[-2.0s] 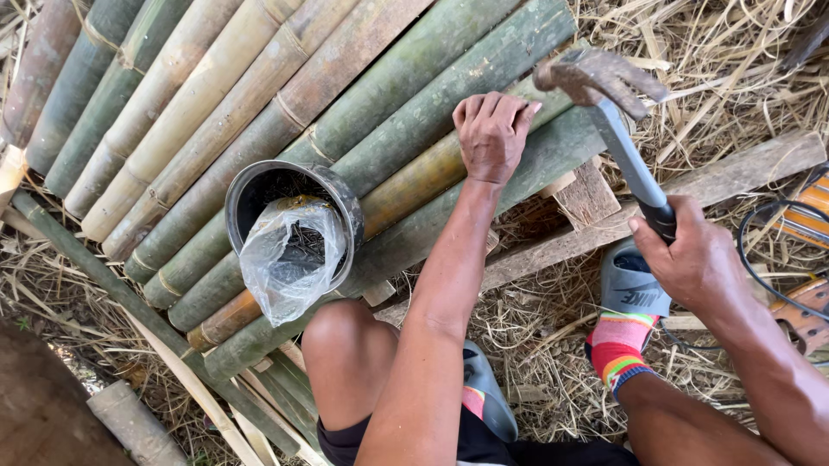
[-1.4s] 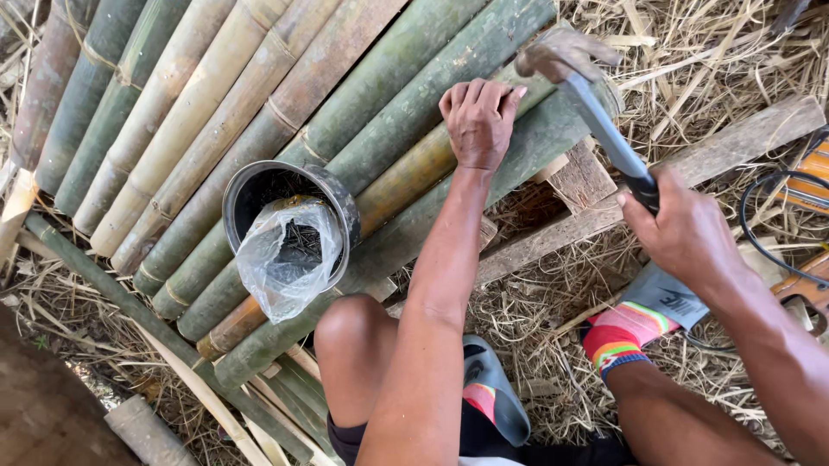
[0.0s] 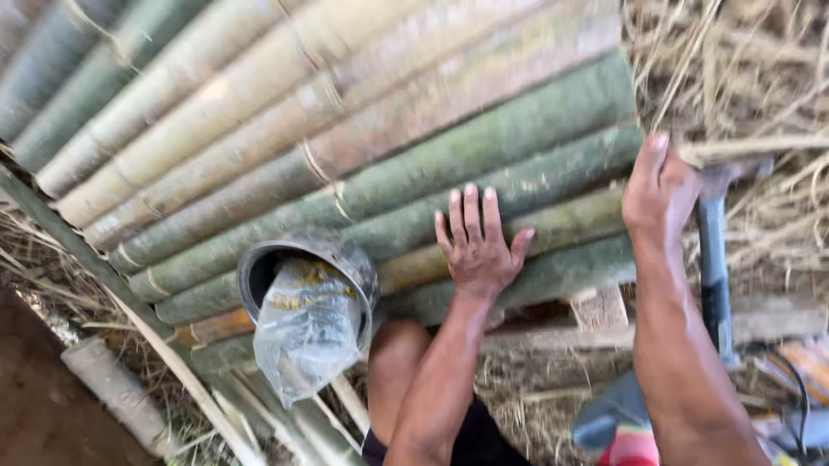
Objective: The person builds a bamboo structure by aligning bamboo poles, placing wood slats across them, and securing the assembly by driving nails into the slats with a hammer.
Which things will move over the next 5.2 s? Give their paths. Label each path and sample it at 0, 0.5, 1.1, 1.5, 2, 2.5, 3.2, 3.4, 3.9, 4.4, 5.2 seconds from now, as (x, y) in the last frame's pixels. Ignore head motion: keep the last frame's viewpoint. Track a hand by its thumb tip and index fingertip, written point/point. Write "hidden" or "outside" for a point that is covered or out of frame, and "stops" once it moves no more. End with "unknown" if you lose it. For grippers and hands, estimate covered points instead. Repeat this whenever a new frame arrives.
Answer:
claw hammer with grey-blue handle: (712, 246) (712, 246) (712, 246) (712, 246) (719, 234) (694, 317) (696, 369) (656, 312) (632, 313) (800, 324) (650, 291)
left hand: (532, 228)/(489, 191) (551, 256)/(482, 197) (551, 246)/(486, 196) (535, 220)/(485, 181) (524, 217)/(485, 182) (517, 208)/(488, 178) (512, 210)/(483, 183) (509, 209)/(481, 181) (511, 211)/(485, 183) (514, 200)/(490, 174) (517, 212)/(494, 186)
right hand: (657, 135)/(643, 155) (683, 154)/(638, 159) (682, 146)/(640, 161) (695, 176)/(684, 164) (692, 294)/(733, 287) (658, 366)/(669, 382) (642, 373)/(649, 396) (626, 346)/(637, 349) (611, 344)/(628, 347) (683, 330)/(681, 356) (634, 321)/(632, 328)

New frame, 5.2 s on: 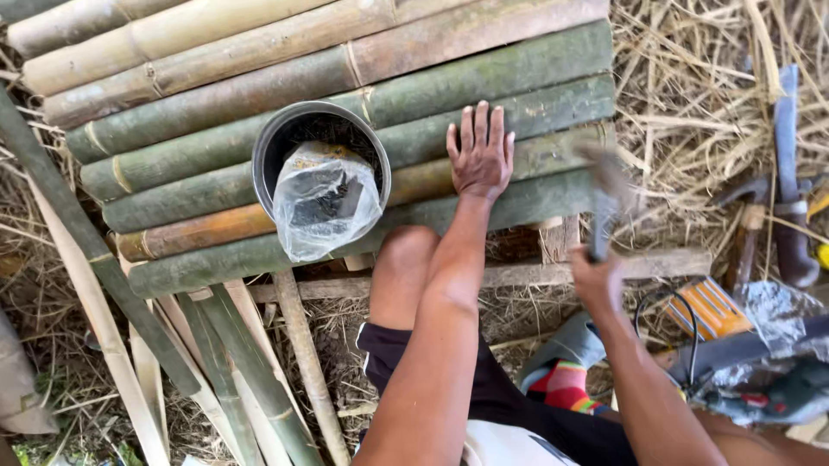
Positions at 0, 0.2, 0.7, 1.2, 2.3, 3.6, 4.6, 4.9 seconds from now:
claw hammer with grey-blue handle: (601, 220) (595, 209) (590, 260) (547, 303) (517, 289) (523, 288) (520, 288) (550, 296)
small metal nail: hidden hidden hidden hidden hidden (402, 260) (474, 279) (497, 285)
left hand: (511, 135)/(497, 107) (507, 132)/(493, 106) (518, 245)/(509, 233) (369, 152)/(369, 150) (345, 142)/(355, 128) (402, 251)/(407, 240) (341, 189)/(336, 166) (491, 267)/(495, 256)
right hand: (590, 242)/(586, 253) (572, 254)/(579, 260) (555, 282)/(558, 295) (529, 314)/(536, 319) (512, 320)/(528, 317) (515, 326)/(529, 327) (513, 323)/(527, 324) (518, 333)/(527, 333)

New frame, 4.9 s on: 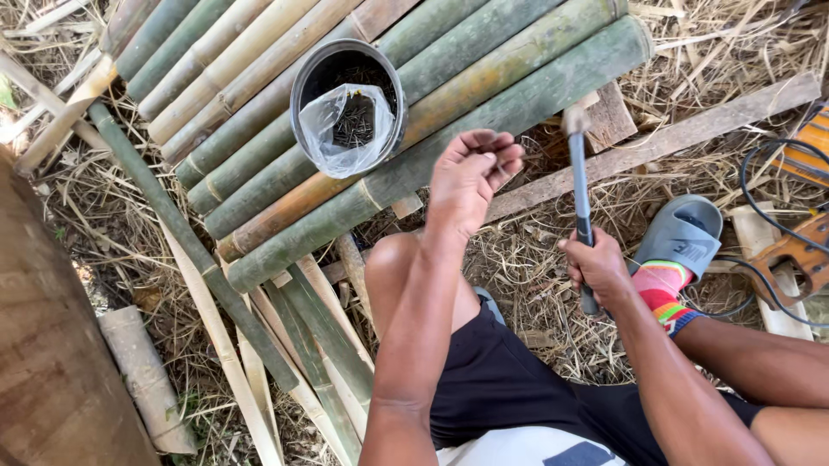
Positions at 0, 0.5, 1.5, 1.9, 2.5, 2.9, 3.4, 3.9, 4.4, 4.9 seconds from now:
claw hammer with grey-blue handle: (580, 192) (656, 124) (646, 115) (616, 134) (650, 115) (628, 119) (660, 144) (626, 127) (673, 86) (643, 104)
small metal nail: (501, 170) (582, 184) hidden hidden (575, 59) (574, 62) hidden hidden hidden hidden
left hand: (489, 152)/(489, 138) (568, 171)/(572, 148) (562, 164)/(557, 173) (554, 60)/(552, 53) (572, 64)/(568, 57) (568, 69)/(565, 61) (533, 133)/(494, 65) (535, 129)/(496, 63) (537, 128)/(499, 62) (539, 124)/(501, 56)
right hand: (562, 248)/(573, 247) (588, 189)/(605, 188) (612, 182)/(619, 182) (593, 190)/(597, 189) (623, 167)/(647, 168) (618, 168)/(639, 170) (637, 196)/(654, 206) (620, 175)/(638, 180) (633, 160)/(647, 166) (640, 148)/(652, 153)

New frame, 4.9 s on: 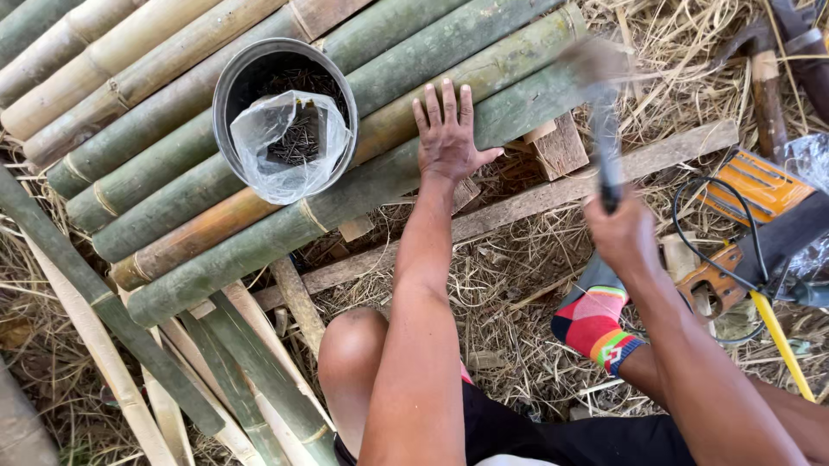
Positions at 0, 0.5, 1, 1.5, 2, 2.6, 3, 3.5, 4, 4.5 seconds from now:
claw hammer with grey-blue handle: (606, 145) (603, 151) (587, 141) (571, 170) (611, 239) (575, 111) (600, 25) (555, 105) (568, 205) (678, 288)
left hand: (501, 155)/(462, 85) (503, 155)/(462, 84) (508, 149)/(463, 75) (503, 164)/(465, 85) (424, 201)/(391, 192) (451, 143)/(403, 110) (456, 146)/(406, 112) (449, 151)/(417, 120) (303, 248)/(296, 251) (323, 254)/(327, 259)
right hand: (605, 189)/(615, 192) (587, 196)/(597, 202) (588, 197)/(603, 194) (577, 227)/(593, 233) (582, 269)/(592, 273) (577, 151)/(589, 148) (569, 108)/(583, 111) (556, 150)/(571, 153) (565, 227)/(590, 229) (616, 248)/(640, 220)

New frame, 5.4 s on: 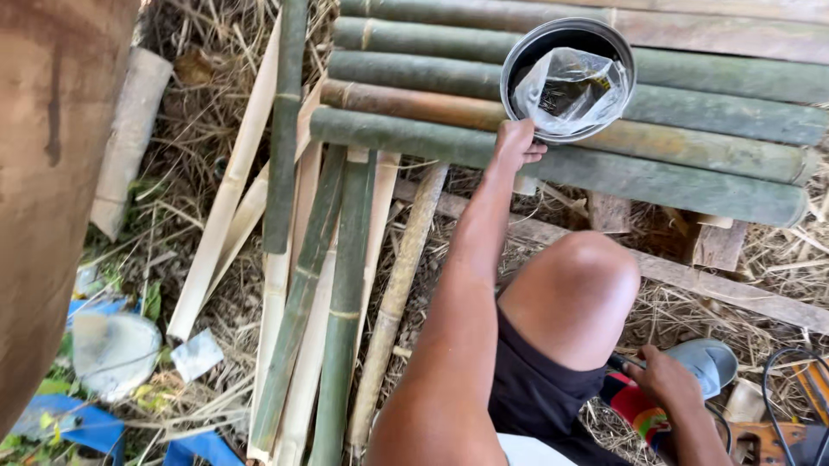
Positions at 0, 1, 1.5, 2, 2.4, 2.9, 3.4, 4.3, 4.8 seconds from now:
claw hammer with grey-blue handle: (622, 365) (632, 386) (637, 371) stops
panel of split bamboo slats: (570, 39) (570, 39) (570, 39) (646, 13) outside outside outside outside outside
metal can holding a plastic bag of nails: (567, 80) (337, 296) (338, 281) stops
left hand: (536, 118)/(542, 126) (341, 313)/(362, 310) (466, 262)/(475, 271) (486, 145)/(488, 149) (498, 145)/(500, 146) (588, 146)/(587, 152) (812, 176)/(793, 185) unknown
right hand: (624, 366)/(639, 357) (646, 402)/(671, 395) (662, 396)/(677, 383) (668, 387)/(684, 383) (795, 269)/outside outside outside outside outside

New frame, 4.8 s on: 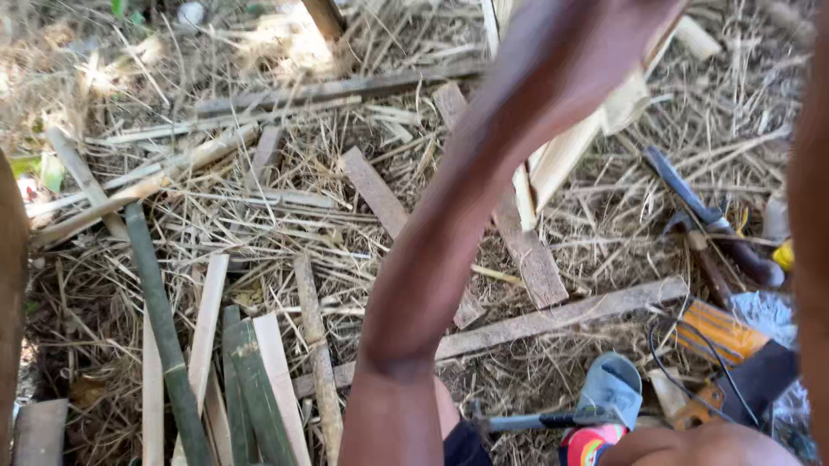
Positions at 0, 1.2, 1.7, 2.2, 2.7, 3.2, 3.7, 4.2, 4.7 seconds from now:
panel of split bamboo slats: (576, 116) (630, 77) (452, 110) (397, 162) (332, 148) (251, 171) (194, 197) (252, 185) (336, 181)
short wooden plank: (395, 220) (395, 220) (395, 220) (395, 220) (395, 220) (371, 186) (428, 197) (443, 190) (463, 216)
right hand: (551, 120)/(565, 109) (601, 218)/(593, 214) (611, 149)/(601, 145) (536, 200)/(532, 204) (460, 256)/(477, 228) (441, 250)/(457, 216) (466, 210)/(467, 205) (466, 223)/(471, 205) (515, 196)/(521, 195)

